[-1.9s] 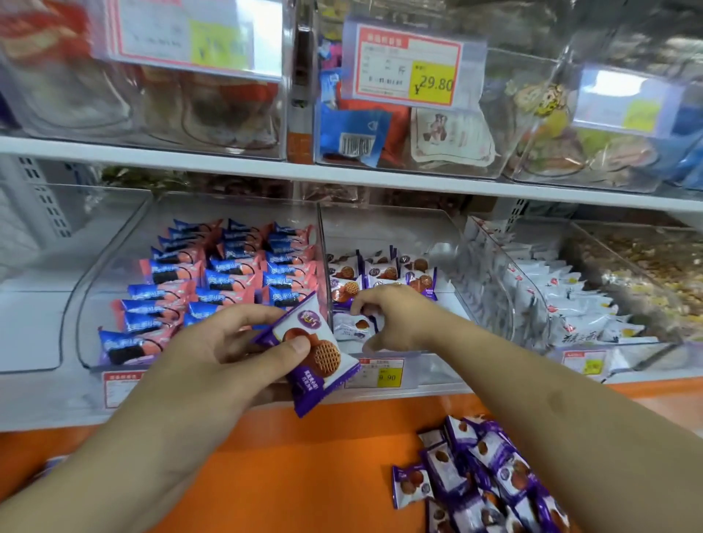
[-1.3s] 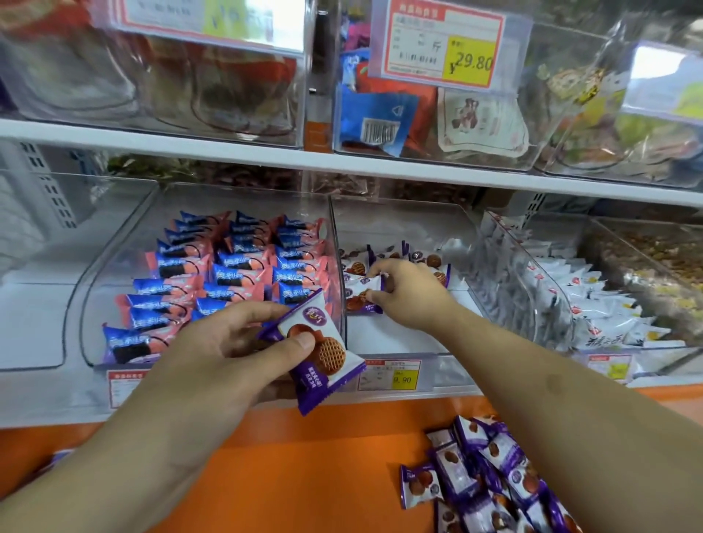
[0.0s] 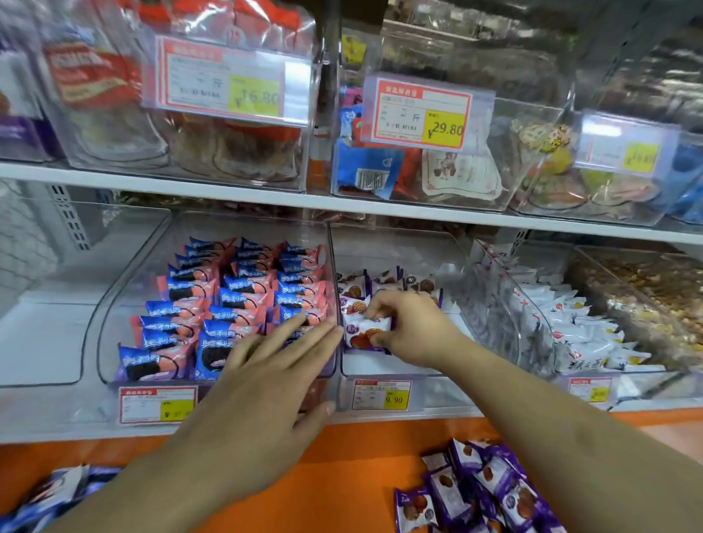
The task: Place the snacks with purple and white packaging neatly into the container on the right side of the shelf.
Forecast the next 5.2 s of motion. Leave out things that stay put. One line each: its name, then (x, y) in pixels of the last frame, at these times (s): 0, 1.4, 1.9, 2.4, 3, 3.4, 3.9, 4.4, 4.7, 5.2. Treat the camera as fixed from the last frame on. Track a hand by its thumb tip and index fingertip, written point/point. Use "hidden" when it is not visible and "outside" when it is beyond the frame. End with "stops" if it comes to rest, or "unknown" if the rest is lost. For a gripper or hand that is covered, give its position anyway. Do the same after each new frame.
purple and white snack packet: (415, 510) (415, 510) (415, 510) (408, 527) (329, 464) (282, 409) (300, 366) (377, 380) (439, 328) (437, 313)
purple and white snack packet: hidden hidden (494, 475) (495, 479) (428, 413) (350, 429) (352, 401) (482, 367) (550, 341) (551, 332)
left hand: (347, 389)/(345, 304) (393, 527)/(408, 460) outside/(411, 500) outside/(406, 499) (348, 486)/(338, 449) (307, 425)/(310, 405) (338, 442)/(315, 360) (403, 400)/(401, 335) (457, 339)/(451, 318) (440, 317)/(437, 302)
right hand: (372, 341)/(371, 321) (471, 446)/(457, 414) (501, 495)/(500, 462) (500, 505)/(503, 468) (433, 449)/(440, 355) (361, 446)/(326, 419) (364, 408)/(369, 350) (494, 379)/(507, 348) (555, 349)/(573, 330) (554, 341)/(578, 325)

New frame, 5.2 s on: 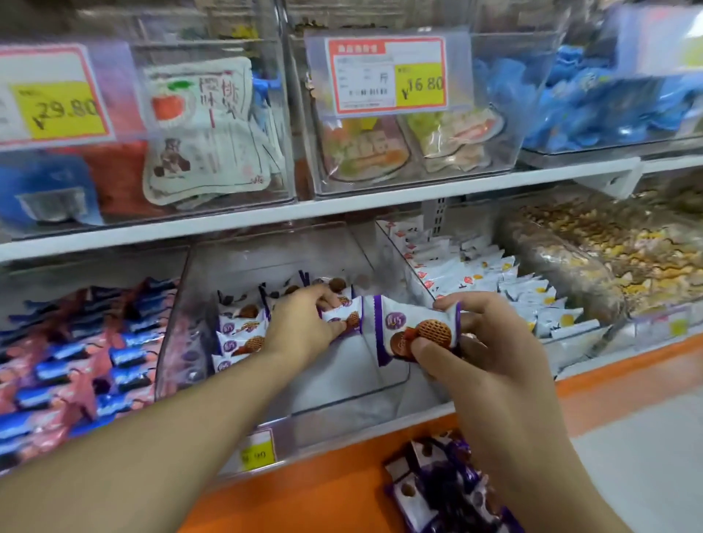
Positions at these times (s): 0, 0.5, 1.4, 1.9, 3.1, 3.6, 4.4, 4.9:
purple and white snack packet: (344, 316) (341, 311) (337, 307) stops
purple and white snack packet: (417, 331) (413, 338) (333, 328) (343, 321) stops
purple and white snack packet: (410, 504) (410, 504) (410, 504) (410, 504) (410, 504) (415, 503) outside outside
purple and white snack packet: hidden hidden hidden hidden (478, 520) (479, 506) (411, 523) outside
left hand: (343, 323)/(336, 306) (338, 312)/(333, 293) (332, 345)/(329, 314) (342, 328)/(339, 304) outside/(401, 530) outside/(410, 472) outside/(338, 527) outside
right hand: (417, 345)/(435, 321) (415, 353)/(431, 322) (385, 357)/(385, 291) (408, 369)/(388, 303) (492, 510)/(468, 482) (482, 521)/(473, 462) outside/(402, 480) outside

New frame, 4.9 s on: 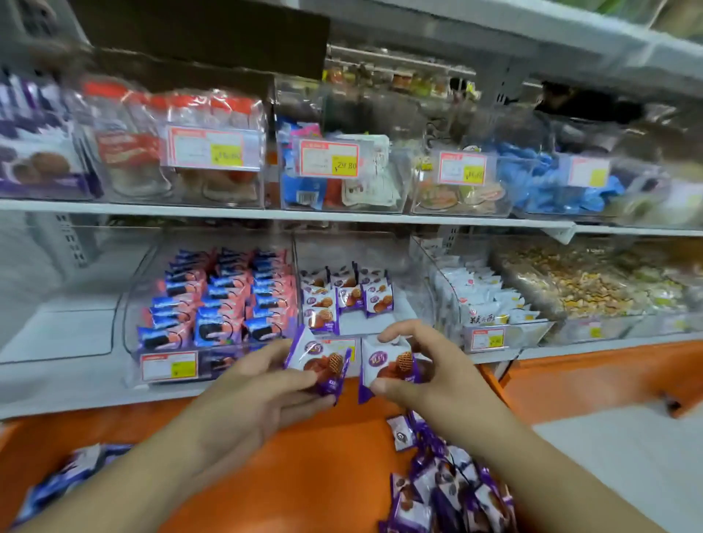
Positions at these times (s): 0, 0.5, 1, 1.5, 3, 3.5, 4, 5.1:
purple and white snack packet: (320, 362) (355, 300) (355, 292) (360, 298) hidden hidden hidden (350, 305)
purple and white snack packet: (389, 365) (416, 301) (436, 294) (439, 297) (386, 312) stops
left hand: (316, 382)/(324, 354) (361, 307)/(357, 290) (350, 298)/(352, 288) (362, 300)/(361, 288) (386, 316)/(377, 289) (386, 310)/(385, 282) (390, 316)/(384, 283) (422, 350)/(421, 337)
right hand: (371, 384)/(382, 339) (413, 307)/(425, 287) (434, 299)/(444, 281) (436, 301)/(447, 284) (430, 315)/(432, 272) (433, 315)/(427, 278) (435, 317)/(428, 280) (451, 328)/(441, 311)

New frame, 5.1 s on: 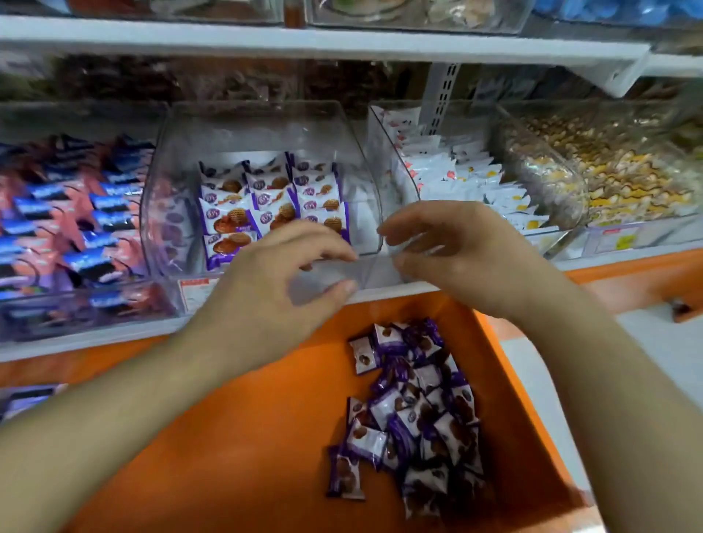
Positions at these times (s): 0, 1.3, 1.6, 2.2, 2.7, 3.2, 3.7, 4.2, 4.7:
purple and white snack packet: hidden hidden (198, 359) (76, 264) (136, 283) (261, 226) (333, 231) stops
purple and white snack packet: hidden (329, 372) (229, 341) (55, 325) (201, 287) (353, 211) (387, 196) (353, 206) (321, 235)
right hand: (397, 257)/(381, 231) (330, 385)/(343, 366) (218, 369)/(213, 329) (79, 347)/(56, 295) (216, 296)/(198, 248) (355, 215)/(364, 189) (387, 202)/(398, 177) (356, 221)/(366, 182) (371, 226)/(366, 169)

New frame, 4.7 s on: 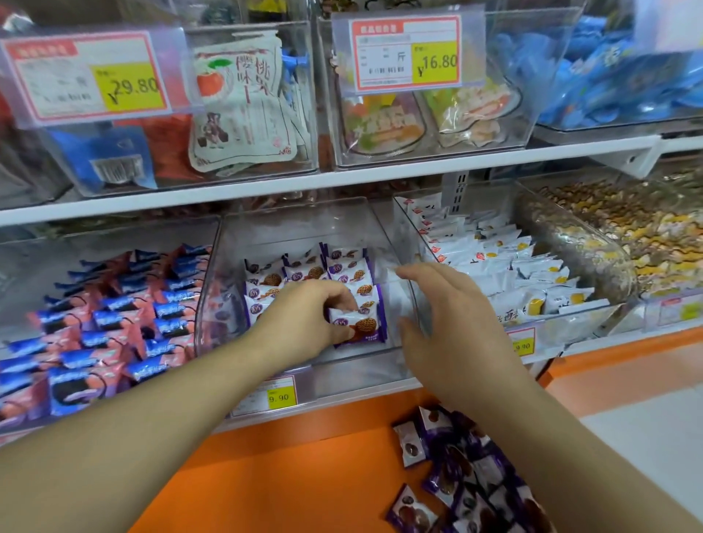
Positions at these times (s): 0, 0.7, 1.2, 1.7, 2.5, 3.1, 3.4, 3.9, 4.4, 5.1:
purple and white snack packet: (357, 324) (369, 337) (362, 358) stops
purple and white snack packet: (412, 512) (412, 512) (412, 512) (415, 518) outside (220, 414) (227, 398) (304, 306) (324, 309) (309, 292)
purple and white snack packet: hidden hidden hidden (430, 427) (348, 473) (295, 411) (324, 385) (385, 318) (390, 312) (367, 316)
left hand: (354, 332)/(354, 309) (371, 346)/(371, 323) (400, 489)/(396, 465) outside/(418, 477) outside/(308, 505) (184, 421)/(186, 400) (218, 399)/(217, 357) (292, 312)/(295, 297) (323, 311)/(324, 293) (300, 313)/(304, 263)
right hand: (406, 319)/(396, 265) (416, 325)/(401, 277) (416, 434)/(396, 415) (436, 459)/(424, 404) (359, 445)/(333, 429) (294, 412)/(299, 353) (322, 387)/(340, 356) (383, 316)/(401, 305) (392, 310)/(405, 294) (369, 315)/(379, 292)

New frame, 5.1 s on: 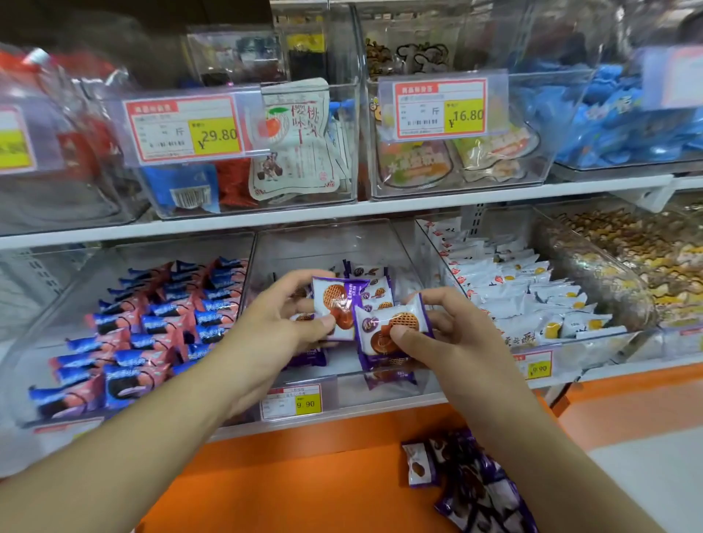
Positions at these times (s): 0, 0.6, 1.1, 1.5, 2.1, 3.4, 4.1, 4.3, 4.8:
purple and white snack packet: (338, 307) (336, 317) (337, 324) (337, 315) (337, 322) (342, 332) hidden hidden hidden
purple and white snack packet: (393, 332) (413, 326) (416, 327) (417, 327) (415, 330) (397, 328) (339, 332) (334, 336) (346, 339)
left hand: (331, 326)/(336, 280) (339, 327)/(333, 306) (331, 333)/(332, 311) (338, 322)/(340, 284) (340, 333)/(335, 309) (355, 299)/(366, 291) (338, 335)/(337, 321) (331, 338)/(328, 325) (349, 344)/(347, 326)
right hand: (396, 330)/(404, 310) (412, 325)/(422, 309) (418, 325)/(427, 311) (418, 325)/(426, 311) (414, 327)/(424, 313) (398, 332)/(409, 311) (430, 336)/(419, 287) stops

